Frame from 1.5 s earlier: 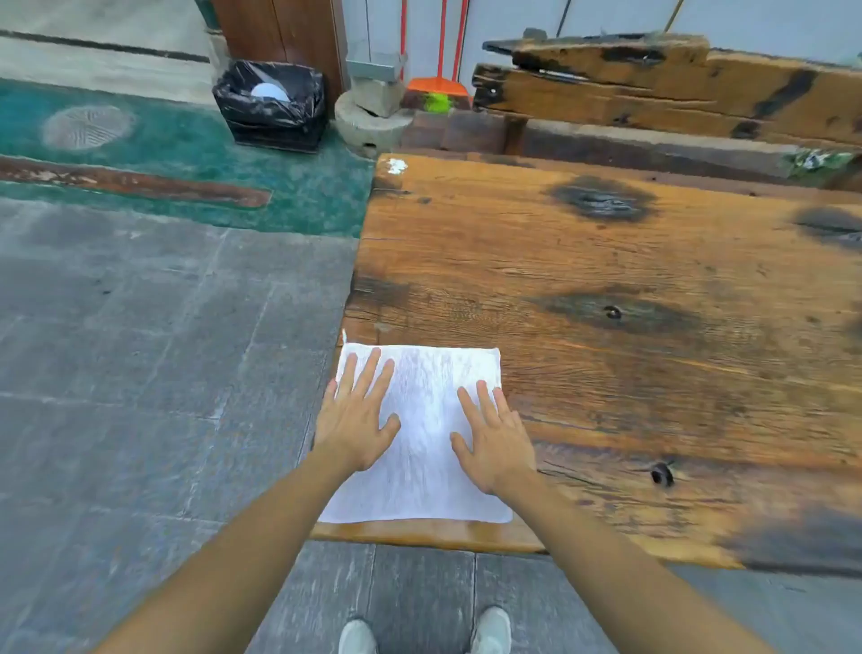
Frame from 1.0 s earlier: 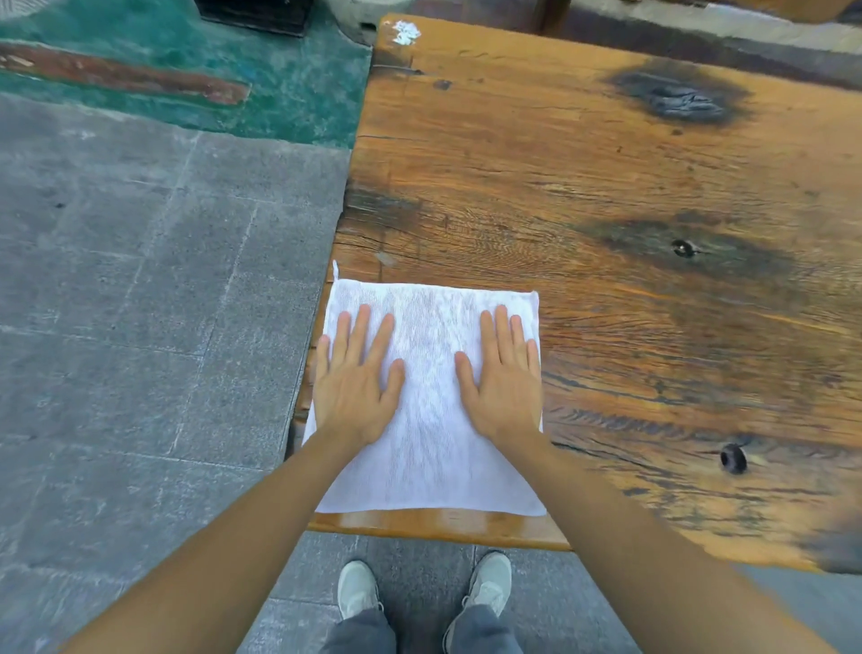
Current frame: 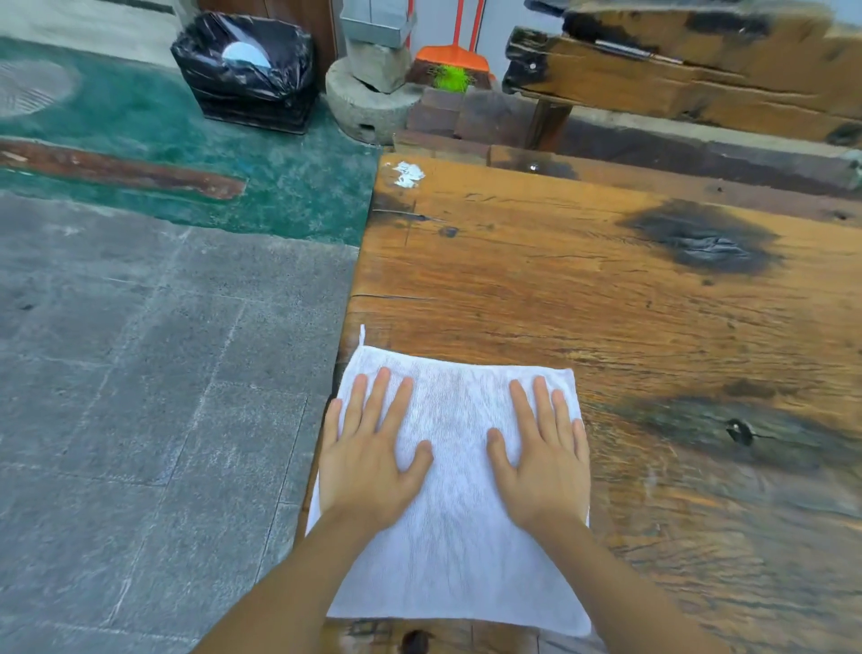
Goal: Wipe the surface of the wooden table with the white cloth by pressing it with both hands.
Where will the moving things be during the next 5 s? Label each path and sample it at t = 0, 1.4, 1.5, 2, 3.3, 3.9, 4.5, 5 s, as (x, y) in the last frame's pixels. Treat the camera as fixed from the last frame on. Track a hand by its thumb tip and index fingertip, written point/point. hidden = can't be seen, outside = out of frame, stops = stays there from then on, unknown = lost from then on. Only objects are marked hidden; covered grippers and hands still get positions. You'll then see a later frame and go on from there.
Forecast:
white cloth: (455, 488) (481, 232) (481, 226) (483, 217) (532, 405) (564, 579) outside outside
left hand: (422, 442)/(404, 380) (464, 191)/(450, 156) (462, 185)/(448, 153) (469, 222)/(471, 190) (526, 470)/(523, 407) outside/(556, 594) outside outside
right hand: (497, 431)/(520, 382) (510, 192)/(527, 168) (511, 182)/(525, 162) (514, 211)/(519, 188) (568, 450)/(564, 401) (611, 651)/(607, 583) outside outside

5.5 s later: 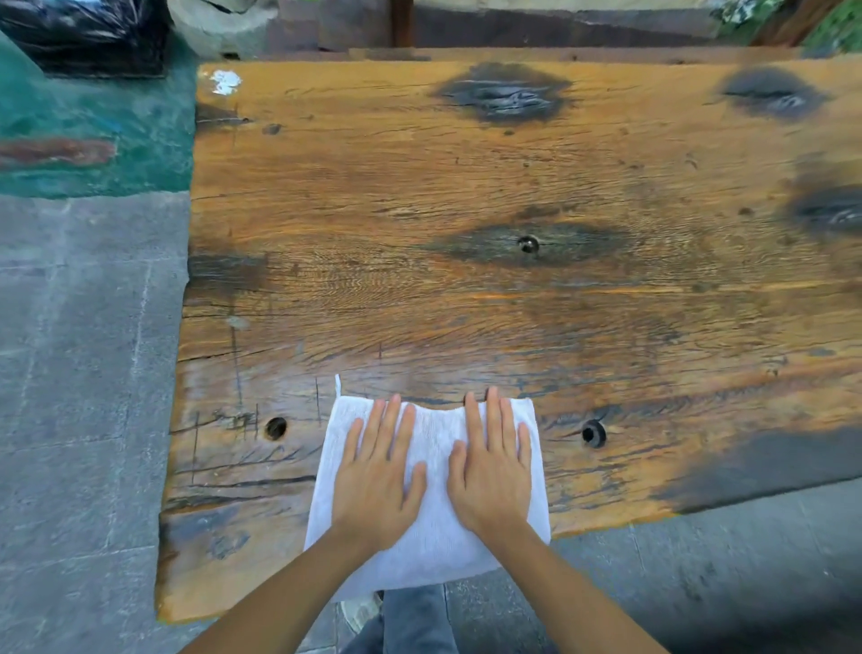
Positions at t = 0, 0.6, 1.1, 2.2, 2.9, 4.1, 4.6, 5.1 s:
white cloth: (432, 488) (434, 395) (437, 300) (446, 152) (450, 117) (495, 187) (522, 262) (559, 356)
left hand: (417, 465)/(405, 411) (422, 346)/(407, 304) (429, 249)/(415, 213) (440, 103)/(424, 70) (433, 66)/(410, 45) (488, 222)/(478, 194) (516, 304)/(506, 268) (555, 412)/(544, 369)
right hand: (465, 444)/(477, 399) (463, 322)/(479, 282) (466, 231)/(479, 197) (459, 87)/(464, 58) (464, 25)/(465, 14) (512, 203)/(508, 173) (543, 282)/(537, 248) (585, 389)/(579, 345)

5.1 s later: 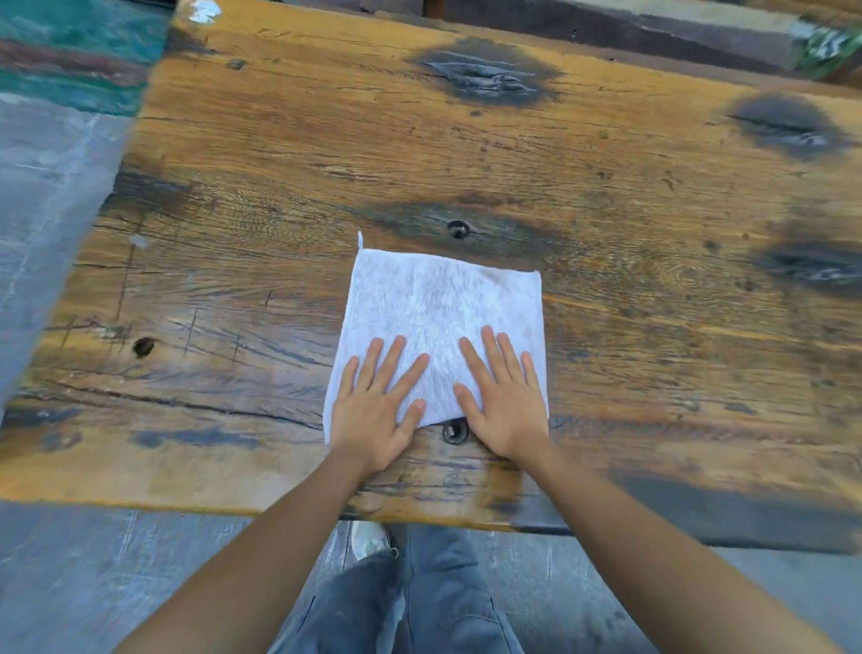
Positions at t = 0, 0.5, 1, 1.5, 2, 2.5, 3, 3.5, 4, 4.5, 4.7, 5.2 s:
white cloth: (442, 344) (443, 433) (445, 465) (450, 460) (455, 447) (473, 382) (483, 352) (495, 306) (530, 190) (548, 138) (551, 124) (555, 100)
left hand: (419, 397)/(421, 353) (412, 506)/(419, 453) (398, 575)/(417, 500) (428, 434)/(412, 378) (430, 397)/(415, 355) (460, 339)/(441, 296) (479, 320)/(448, 270) (488, 274)/(465, 222) (527, 158)/(508, 112) (548, 101)/(528, 53) (554, 84)/(530, 38) (562, 59)/(526, 65)
right hand: (461, 383)/(469, 338) (462, 494)/(473, 438) (472, 544)/(481, 490) (490, 454)/(528, 416) (507, 411)/(544, 380) (515, 353)/(568, 334) (500, 304)/(564, 282) (523, 267)/(565, 243) (563, 149)/(592, 129) (573, 91)/(602, 68) (575, 81)/(601, 58) (585, 51)/(596, 38)

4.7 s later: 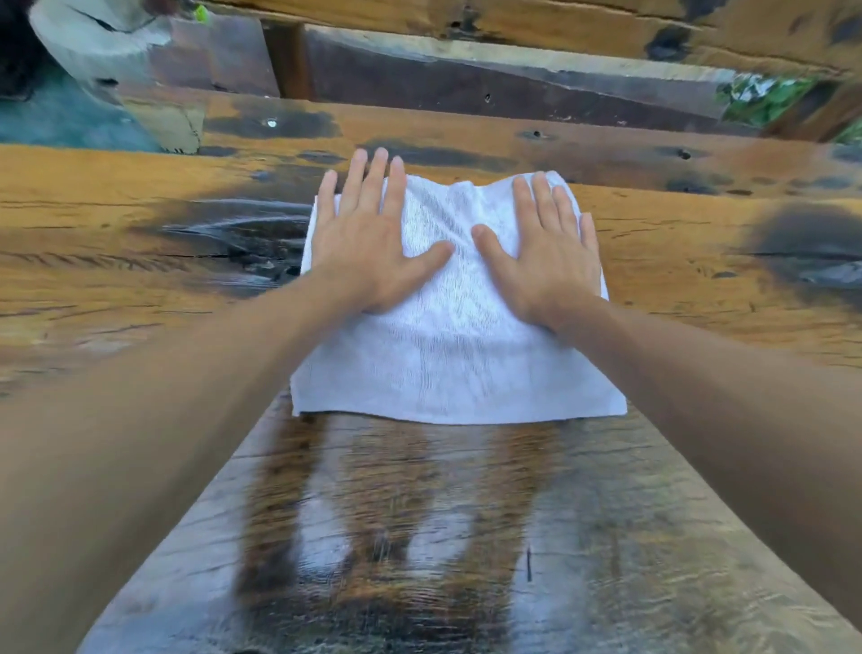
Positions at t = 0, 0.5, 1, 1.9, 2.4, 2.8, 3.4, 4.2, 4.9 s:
white cloth: (455, 297) (458, 245) (469, 250) (472, 268) (473, 316) (490, 473) outside outside outside
left hand: (447, 241)/(392, 159) (456, 187)/(398, 195) (450, 247)/(423, 187) (460, 283)/(440, 213) (460, 334)/(438, 264) (477, 517)/(449, 428) outside outside outside
right hand: (484, 228)/(524, 179) (495, 171)/(509, 142) (500, 191)/(491, 187) (492, 233)/(511, 183) (503, 294)/(524, 241) (525, 450)/(546, 378) outside outside outside

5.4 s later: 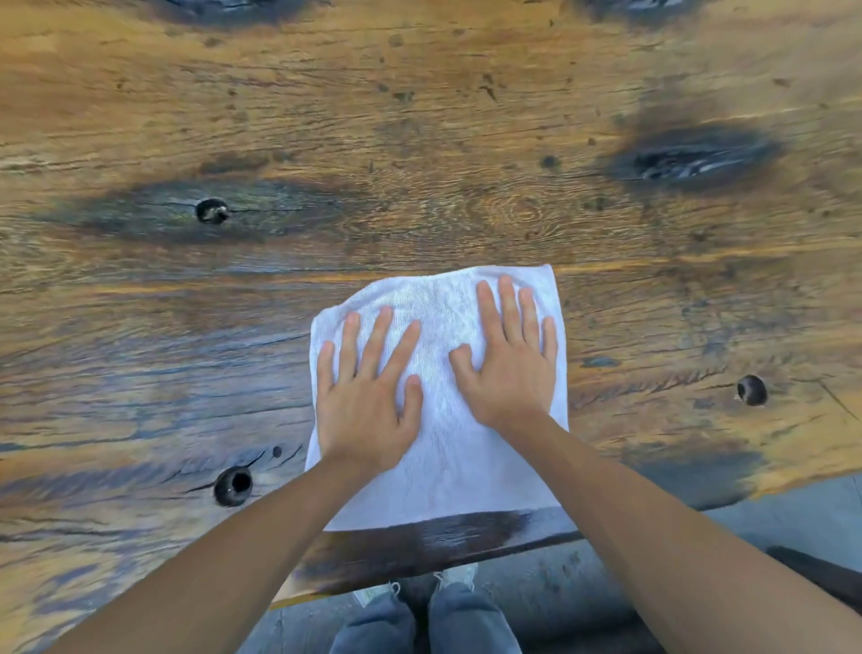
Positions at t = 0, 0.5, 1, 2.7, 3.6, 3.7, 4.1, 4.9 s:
white cloth: (439, 395) (448, 271) (460, 166) outside (520, 182) (526, 207) (560, 305) (621, 457)
left hand: (408, 378)/(406, 326) (427, 262)/(418, 214) (445, 155)/(427, 106) outside (516, 194)/(485, 143) (525, 222)/(492, 170) (561, 321)/(525, 261) (625, 500)/(581, 423)
right hand: (463, 347)/(491, 286) (477, 222)/(494, 178) (481, 123)/(498, 82) outside (540, 158)/(546, 121) (547, 182)/(553, 143) (586, 282)/(593, 238) (661, 454)/(664, 402)

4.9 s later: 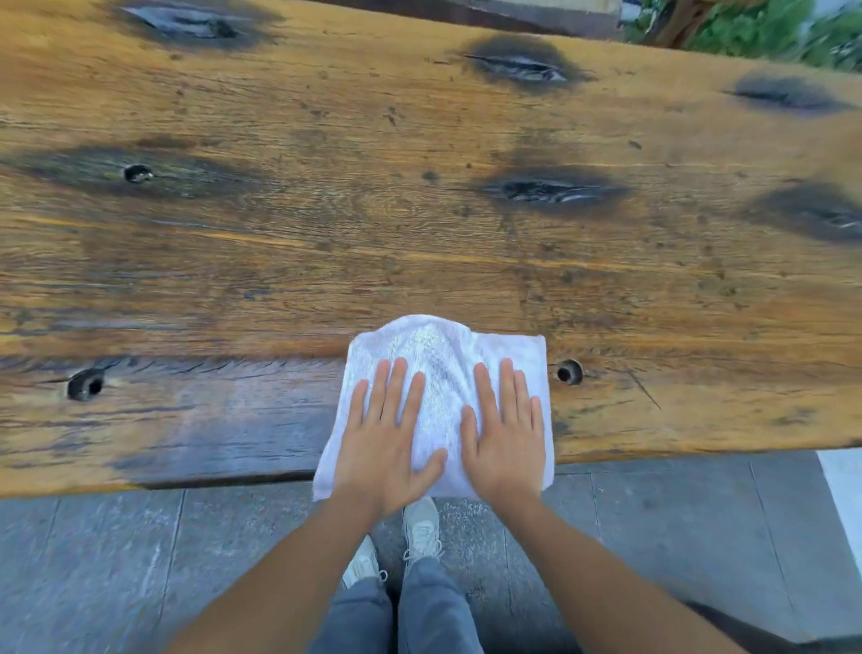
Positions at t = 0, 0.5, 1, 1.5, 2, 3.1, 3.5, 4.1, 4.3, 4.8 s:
white cloth: (442, 410) (449, 404) (453, 383) (468, 310) (483, 219) (509, 107) (511, 88) (517, 78) (519, 75) (524, 115)
left hand: (439, 448)/(413, 378) (425, 396)/(411, 351) (442, 367)/(422, 310) (460, 283)/(437, 233) (478, 186)/(457, 144) (503, 71)/(487, 36) (511, 47)/(490, 20) (500, 62)/(498, 49) (495, 64)/(491, 51) (500, 123)/(492, 98)
right hand: (473, 408)/(486, 368) (497, 378)/(503, 354) (491, 349)/(516, 317) (507, 259)/(535, 235) (517, 169)/(542, 147) (534, 58)/(554, 39) (531, 28)/(547, 12) (541, 68)/(548, 43) (545, 70)/(553, 47) (551, 116)/(556, 92)

